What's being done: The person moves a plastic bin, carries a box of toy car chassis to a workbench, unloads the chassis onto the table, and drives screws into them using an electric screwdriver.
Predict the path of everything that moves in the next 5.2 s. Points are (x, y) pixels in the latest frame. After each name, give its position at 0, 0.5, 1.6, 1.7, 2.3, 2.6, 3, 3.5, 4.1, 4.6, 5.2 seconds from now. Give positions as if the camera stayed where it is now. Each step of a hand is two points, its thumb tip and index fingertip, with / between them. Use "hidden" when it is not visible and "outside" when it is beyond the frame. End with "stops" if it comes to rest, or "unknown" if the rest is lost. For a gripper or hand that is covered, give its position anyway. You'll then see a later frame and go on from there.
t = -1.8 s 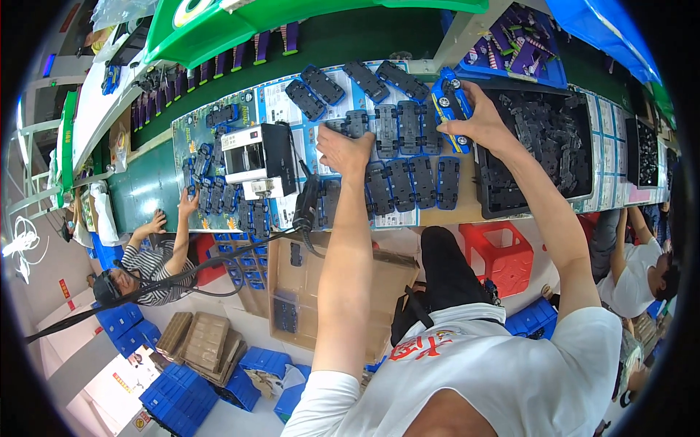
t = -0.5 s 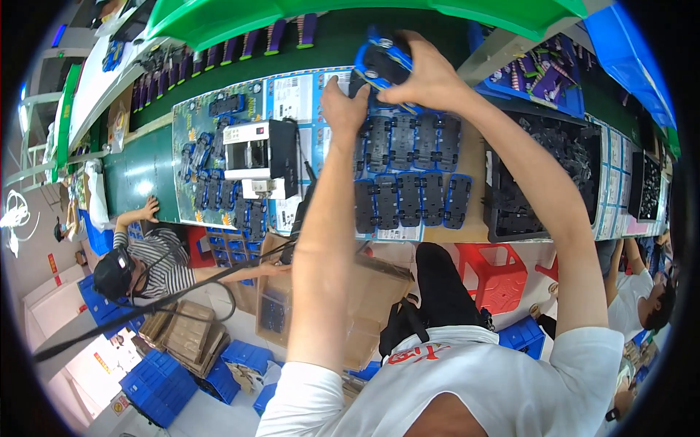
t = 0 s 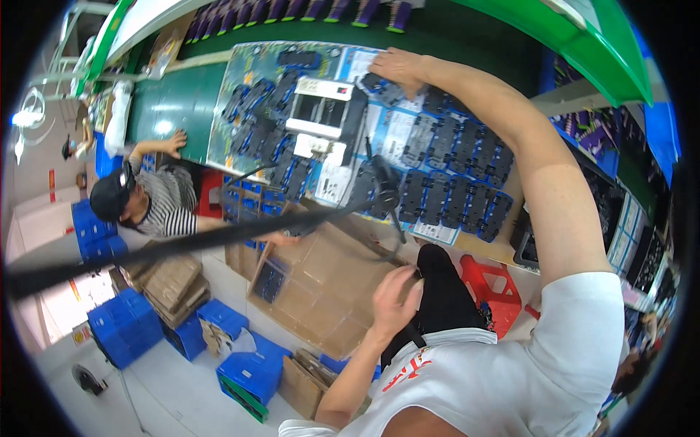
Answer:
blue toy cars with black chassis: (384, 86) (398, 79) stops
pair of blue toy cars: (266, 288) (266, 288) (273, 277) (273, 276) (272, 277) (268, 278) (259, 292) (319, 331) (364, 333) (377, 327) (293, 262)
pair of blue toy cars: (275, 270) (275, 270) (279, 265) (279, 264) (280, 265) (273, 268) (275, 285) (379, 323) (450, 318) (473, 308) (434, 284)
left hand: (420, 284)/(414, 271) (311, 311)/(303, 307) (282, 288)/(263, 273) (282, 286)/(262, 272) (280, 286)/(262, 275) (276, 287)/(257, 275) (269, 300)/(250, 288) (331, 337)/(314, 321) (377, 345)/(351, 323) (393, 335)/(364, 318) (314, 273)/(281, 257)
right hand: (412, 96)/(372, 70) (427, 67)/(421, 39) (289, 263)/(271, 256) (290, 263)/(271, 255) (290, 263)/(271, 255) (286, 269)/(267, 259) (288, 295)/(270, 275) (375, 341)/(390, 312) (441, 339)/(463, 307) (461, 333)/(483, 291) (420, 317)/(446, 263)

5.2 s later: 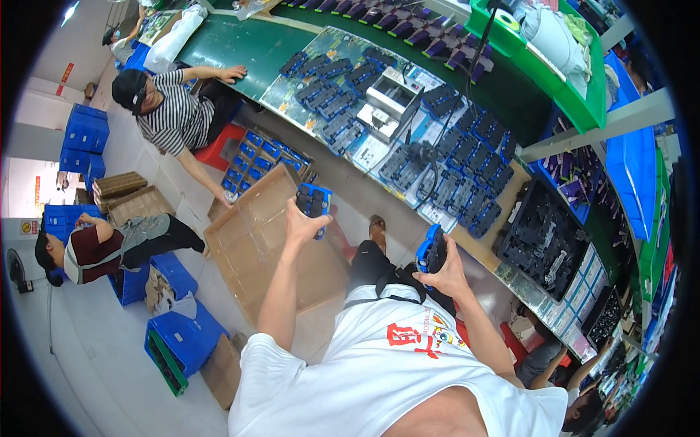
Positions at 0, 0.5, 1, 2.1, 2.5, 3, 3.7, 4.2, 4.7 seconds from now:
pair of blue toy cars: (313, 203) (308, 83) (346, 42) hidden hidden hidden hidden hidden hidden
pair of blue toy cars: (432, 250) (460, 247) (454, 235) (476, 249) (445, 245) (348, 322) (270, 347) (288, 380) (350, 344)
large shallow cardboard box: (273, 249) (273, 249) (273, 249) (274, 247) (277, 255) (271, 339) (229, 409) (226, 396) (226, 396)
left hand: (329, 218)/(300, 199) (328, 83)/(295, 72) (354, 55)/(331, 41) (339, 245)/(332, 250) (309, 281)/(305, 283) (282, 393)/(281, 393) (242, 432)/(239, 430) (294, 368)/(287, 363) (310, 342)/(305, 336)
right hand: (417, 276)/(444, 236) (441, 264)/(471, 233) (429, 234)/(464, 228) (462, 274)/(481, 232) (443, 273)/(441, 225) (357, 343)/(337, 306) (284, 362)/(260, 335) (293, 397)/(283, 364) (342, 366)/(355, 329)

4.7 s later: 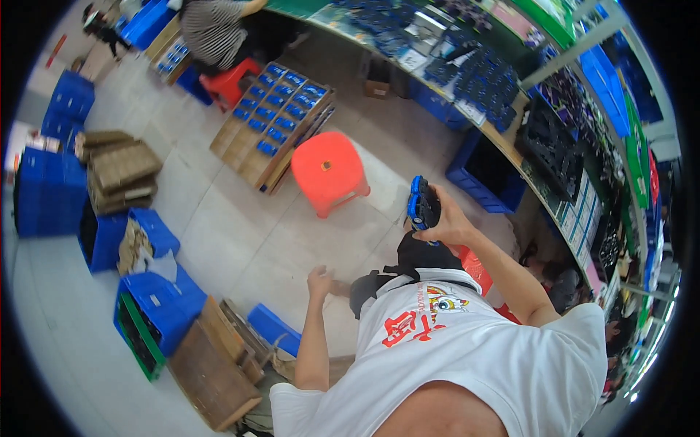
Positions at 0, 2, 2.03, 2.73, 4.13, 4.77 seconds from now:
pair of blue toy cars: (423, 205) outside stops
red plastic stool: (329, 172) (329, 172) (329, 172) (329, 172) (381, 142) (379, 136)
left hand: (334, 270)/(325, 266) (359, 118)/(356, 117) (367, 121)/(365, 119) (353, 172)/(343, 169) (367, 130)/(376, 122) (302, 133)/(300, 132)
right hand: (418, 235)/(426, 187) outside outside (413, 192)/(414, 194) (401, 220)/(400, 219) (409, 194)/(403, 197)

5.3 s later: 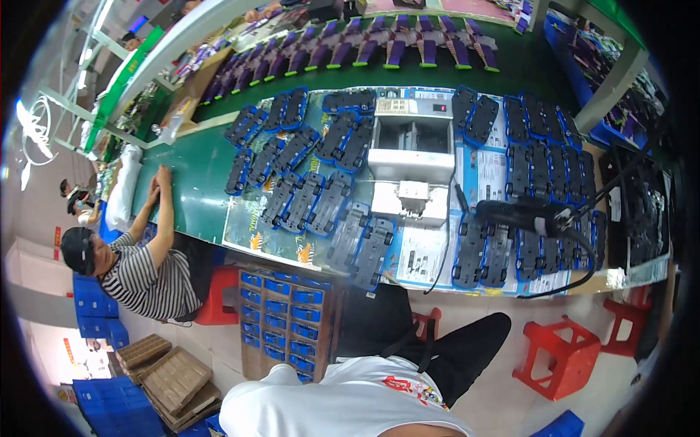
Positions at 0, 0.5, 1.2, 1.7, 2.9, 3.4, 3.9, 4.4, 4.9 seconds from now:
black electric screwdriver: (520, 215) (520, 215) (517, 204) (555, 218) hidden hidden hidden (509, 211) (509, 211)
blue toy car with black chassis: (240, 172) (240, 172) (240, 172) (240, 172) (281, 301) (315, 314) (324, 311) (341, 310) (355, 325)
left hand: (343, 338)/(342, 335) (327, 369)/(329, 368) (286, 312)/(295, 306) (232, 161)/(229, 163) (282, 285)/(298, 273) (318, 294)/(324, 276) (328, 293)/(325, 278) (345, 293)/(344, 276) (327, 310)/(352, 293)
right hand: (477, 347)/(474, 346) (476, 399)/(477, 397) (525, 168)/(532, 161) (617, 209)/(602, 188) unknown

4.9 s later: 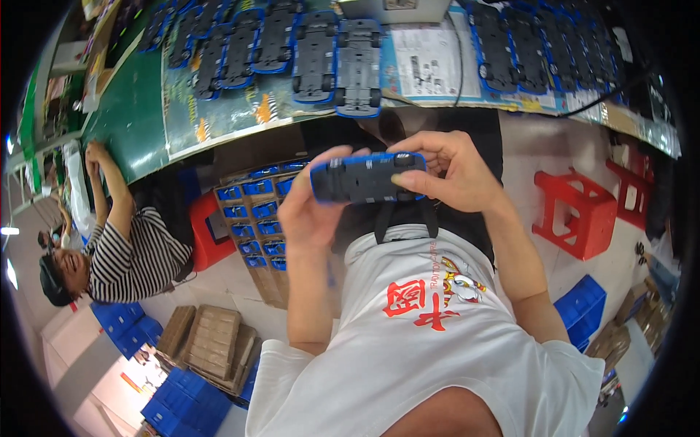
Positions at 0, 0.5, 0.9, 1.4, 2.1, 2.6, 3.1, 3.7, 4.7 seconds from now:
black electric screwdriver: outside outside outside outside outside outside outside hidden (618, 101)
blue toy car with black chassis: (369, 178) (386, 194) (393, 186) (407, 192) (417, 191) (416, 185) (386, 182) (397, 169) (403, 168)
left hand: (318, 175)/(344, 144) (400, 200)/(400, 175) (404, 181)/(400, 162) (420, 200)/(408, 171) (419, 191)/(414, 166) (418, 185)/(414, 161) (391, 173)/(395, 142) (410, 159)/(411, 139) (419, 152)/(420, 132)
right hand: (400, 184)/(390, 163) (409, 187)/(401, 151) (397, 182)/(405, 139) (397, 181)/(393, 163) (403, 164)/(400, 165) (404, 159)/(396, 153) unknown

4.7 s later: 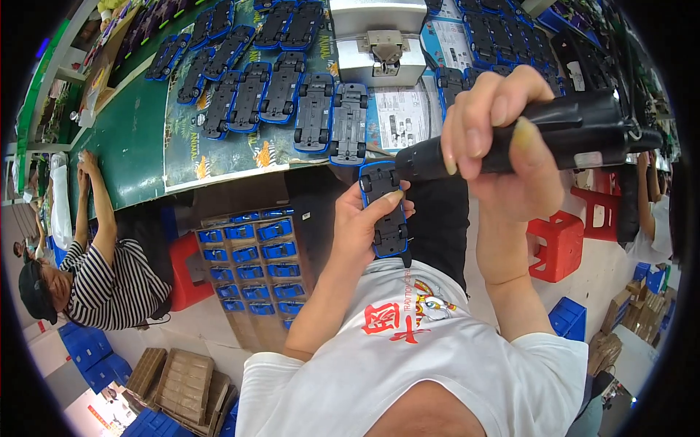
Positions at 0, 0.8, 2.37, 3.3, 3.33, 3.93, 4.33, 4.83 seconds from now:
black electric screwdriver: (525, 137) (493, 172) (463, 177) (454, 211) (455, 210) (460, 220) (496, 169) (514, 131)
blue toy car with black chassis: (384, 209) (385, 218) (251, 229) (275, 229) (273, 229) (189, 249) (158, 160) (88, 170)
left hand: (395, 196)/(395, 180) (404, 205)/(405, 191) (301, 208)/(280, 169) (337, 202)/(327, 166) (337, 202)/(326, 167) (278, 197)/(283, 155) (167, 157)/(178, 133) (205, 72)/(196, 80)
right hand: (534, 140)/(504, 114) (434, 204)/(450, 171) (502, 192)/(459, 167) (406, 311)/(416, 247) (404, 312)/(414, 250) (456, 323)/(438, 272) (526, 215)/(517, 169) (540, 144)/(527, 117)

